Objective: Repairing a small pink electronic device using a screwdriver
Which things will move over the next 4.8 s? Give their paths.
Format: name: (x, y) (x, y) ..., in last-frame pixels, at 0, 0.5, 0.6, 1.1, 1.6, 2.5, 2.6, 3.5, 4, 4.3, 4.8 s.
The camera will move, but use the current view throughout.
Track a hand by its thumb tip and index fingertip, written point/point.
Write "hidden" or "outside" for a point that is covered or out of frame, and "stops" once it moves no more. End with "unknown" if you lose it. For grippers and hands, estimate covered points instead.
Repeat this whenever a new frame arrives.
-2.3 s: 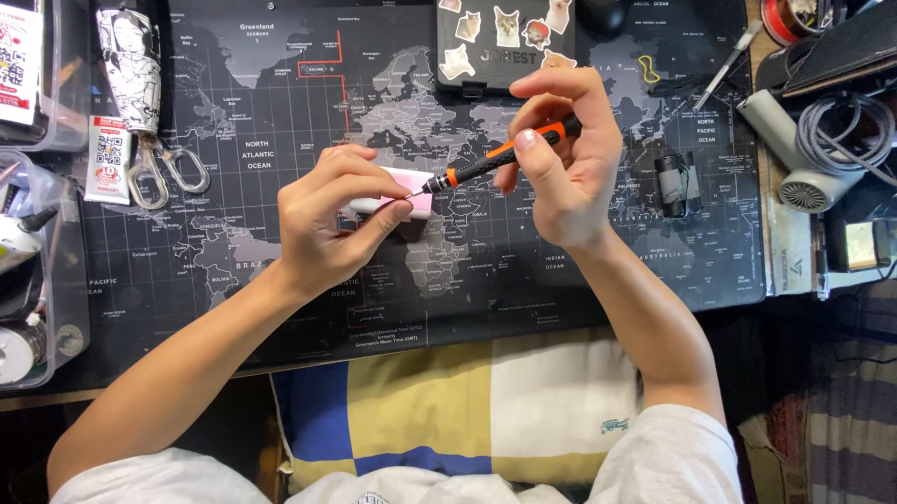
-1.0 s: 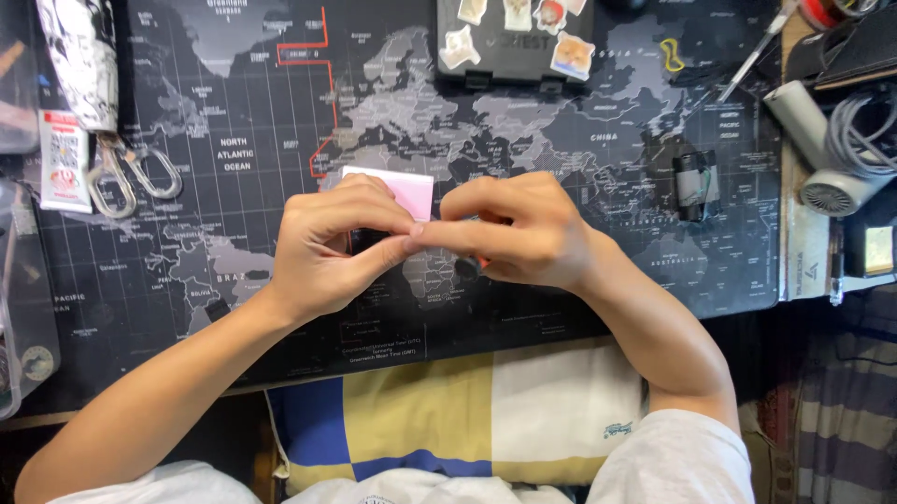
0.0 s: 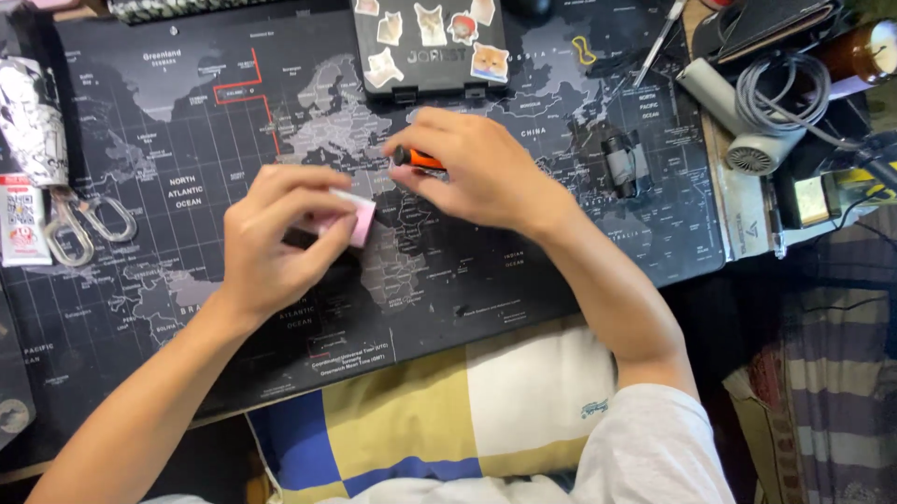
pink and white charger: (343, 220) (322, 179) (324, 187) (325, 193) (314, 194) (289, 178) (283, 175) (299, 199) (290, 192) (288, 191) (286, 185)
orange and black screwdriver: (421, 161) (440, 141) (439, 139) (433, 147) (423, 166) (406, 169) (404, 170) (415, 176) (411, 169) (408, 166) (404, 162)
left hand: (352, 211)/(347, 213) (295, 172)/(293, 171) (291, 170)/(287, 172) (287, 177)/(286, 173) (268, 165)/(268, 161) (245, 140)/(242, 135) (235, 138)/(230, 133) (272, 183)/(262, 179) (252, 175)/(246, 168) stops
right hand: (396, 175)/(395, 160) (432, 115)/(419, 122) (441, 116)/(438, 114) (438, 135)/(448, 124) (415, 162)/(432, 144) (438, 148)/(423, 136) (433, 163)/(420, 144) (437, 153)/(412, 134) (438, 160)/(423, 132) (434, 148)/(424, 131) (435, 134)/(432, 115)

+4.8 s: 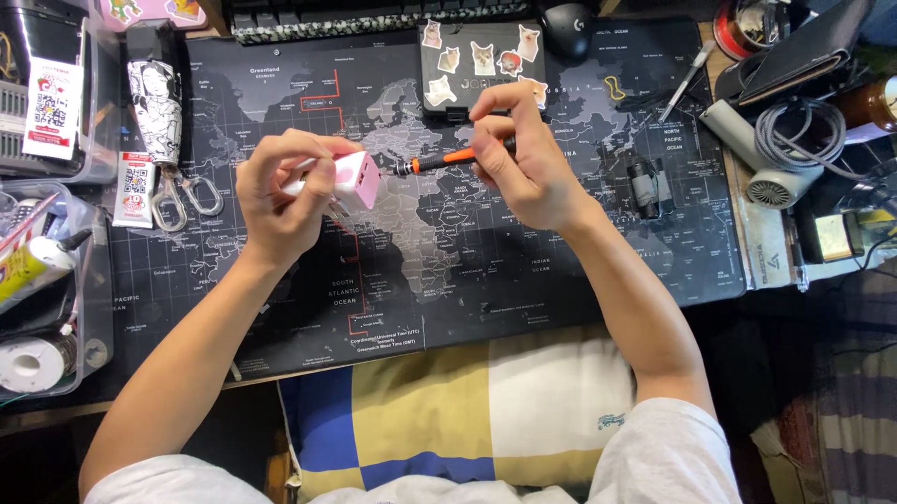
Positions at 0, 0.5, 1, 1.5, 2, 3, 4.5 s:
pink and white charger: (346, 179) (357, 177) (356, 184) (361, 190) (361, 190) (365, 182) (396, 216)
orange and black screwdriver: (451, 158) (447, 155) (450, 161) (447, 163) (451, 164) (469, 140) (476, 201)
left hand: (326, 160)/(322, 156) (345, 156)/(347, 150) (361, 143)/(362, 145) outside outside (393, 213)/(387, 153) (424, 249)/(411, 194)
right hand: (479, 136)/(478, 122) (469, 131)/(466, 127) (462, 148)/(448, 147) (464, 150)/(452, 147) (467, 151)/(451, 141) (488, 125)/(479, 128) (487, 207)/(476, 203)

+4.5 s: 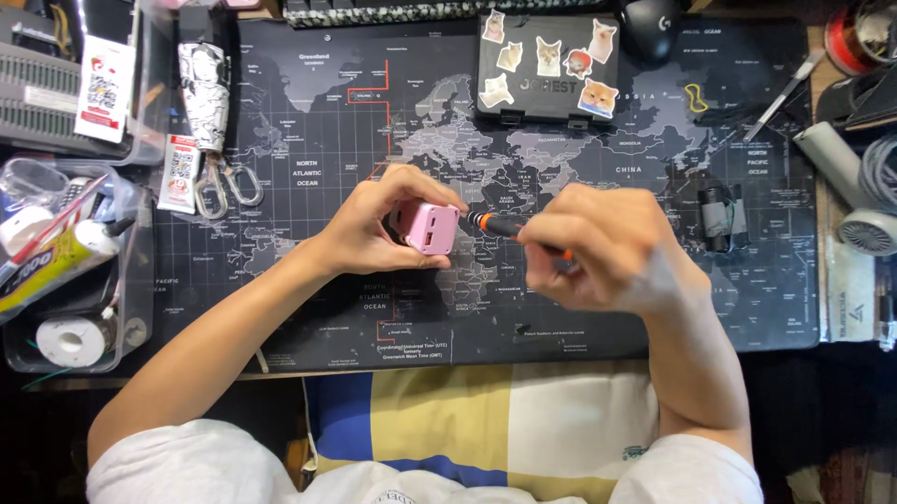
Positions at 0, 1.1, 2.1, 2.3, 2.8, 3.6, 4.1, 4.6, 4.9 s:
pink and white charger: (428, 227) (424, 220) (401, 194) stops
orange and black screwdriver: (516, 231) (523, 205) (506, 171) (505, 173) (504, 174) (511, 176) (526, 169) (510, 177) (509, 177)
left hand: (454, 266)/(446, 207) (450, 254)/(436, 196) (429, 216)/(417, 176) (429, 215)/(419, 176) (428, 215)/(420, 174) (432, 217)/(421, 166) (428, 219)/(415, 169) stops
right hand: (528, 239)/(516, 235) (542, 206)/(550, 180) (532, 167)/(535, 145) (536, 159)/(528, 142) (526, 168)/(521, 141) (529, 163)/(520, 140) (537, 178)/(534, 134) (526, 184)/(520, 136) (524, 183)/(520, 136)

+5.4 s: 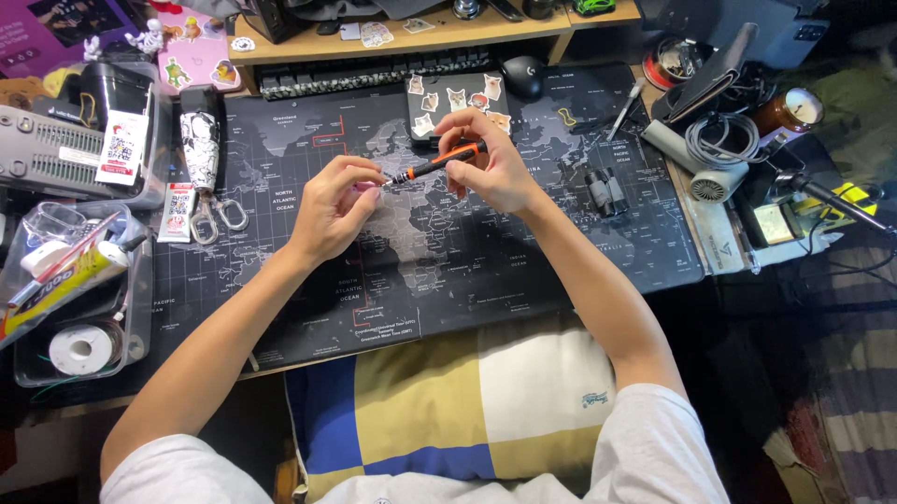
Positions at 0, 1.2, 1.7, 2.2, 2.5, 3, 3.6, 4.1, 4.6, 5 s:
pink and white charger: (359, 193) (364, 192) (371, 204) (372, 206) (376, 209) (369, 210) stops
orange and black screwdriver: (436, 162) (436, 167) (433, 164) (433, 167) (433, 171) (428, 175) (429, 175) (425, 177) stops
left hand: (378, 193)/(382, 185) (386, 202)/(371, 164) (398, 218)/(380, 185) (397, 221)/(383, 186) (397, 222)/(384, 188) (390, 224)/(378, 187) stops
right hand: (447, 166)/(438, 131) (447, 162)/(438, 134) (440, 162)/(433, 138) (439, 163)/(433, 140) (435, 166)/(433, 155) (427, 175)/(431, 170) (429, 178)/(429, 171) (422, 182)/(421, 170) (424, 179)/(429, 176) (421, 183)/(419, 175)

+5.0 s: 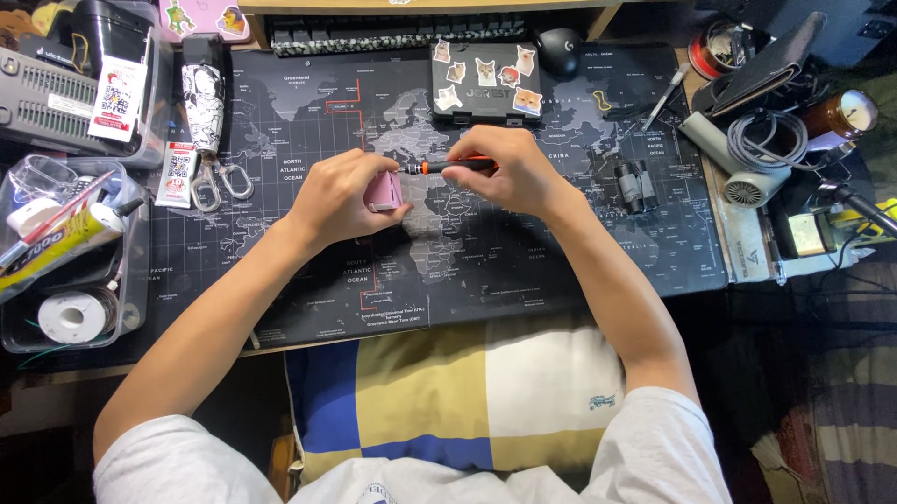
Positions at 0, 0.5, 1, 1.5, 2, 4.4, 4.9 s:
pink and white charger: (383, 190) (384, 193) (385, 193) (385, 193) (367, 174) (351, 152) (351, 152)
left hand: (403, 206)/(395, 168) (403, 207)/(396, 169) (404, 207)/(398, 170) (405, 210)/(399, 170) (395, 184)/(392, 153) (390, 169)/(372, 175) (390, 168)/(373, 172)

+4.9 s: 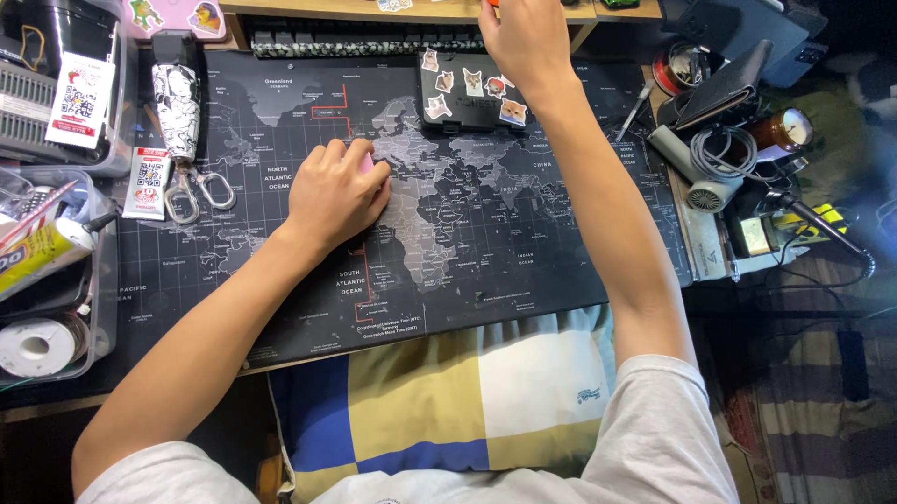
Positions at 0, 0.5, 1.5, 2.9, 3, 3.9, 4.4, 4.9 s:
orange and black screwdriver: hidden (520, 1) (449, 149) (443, 154) (444, 154) (486, 110) (544, 66) (551, 65)
left hand: (386, 176)/(368, 180) (396, 180)/(371, 172) (407, 157)/(400, 148) (394, 157)/(392, 154) (396, 159)/(393, 155) (386, 174)/(378, 186) (451, 112)/(440, 109) (427, 88)/(432, 97)

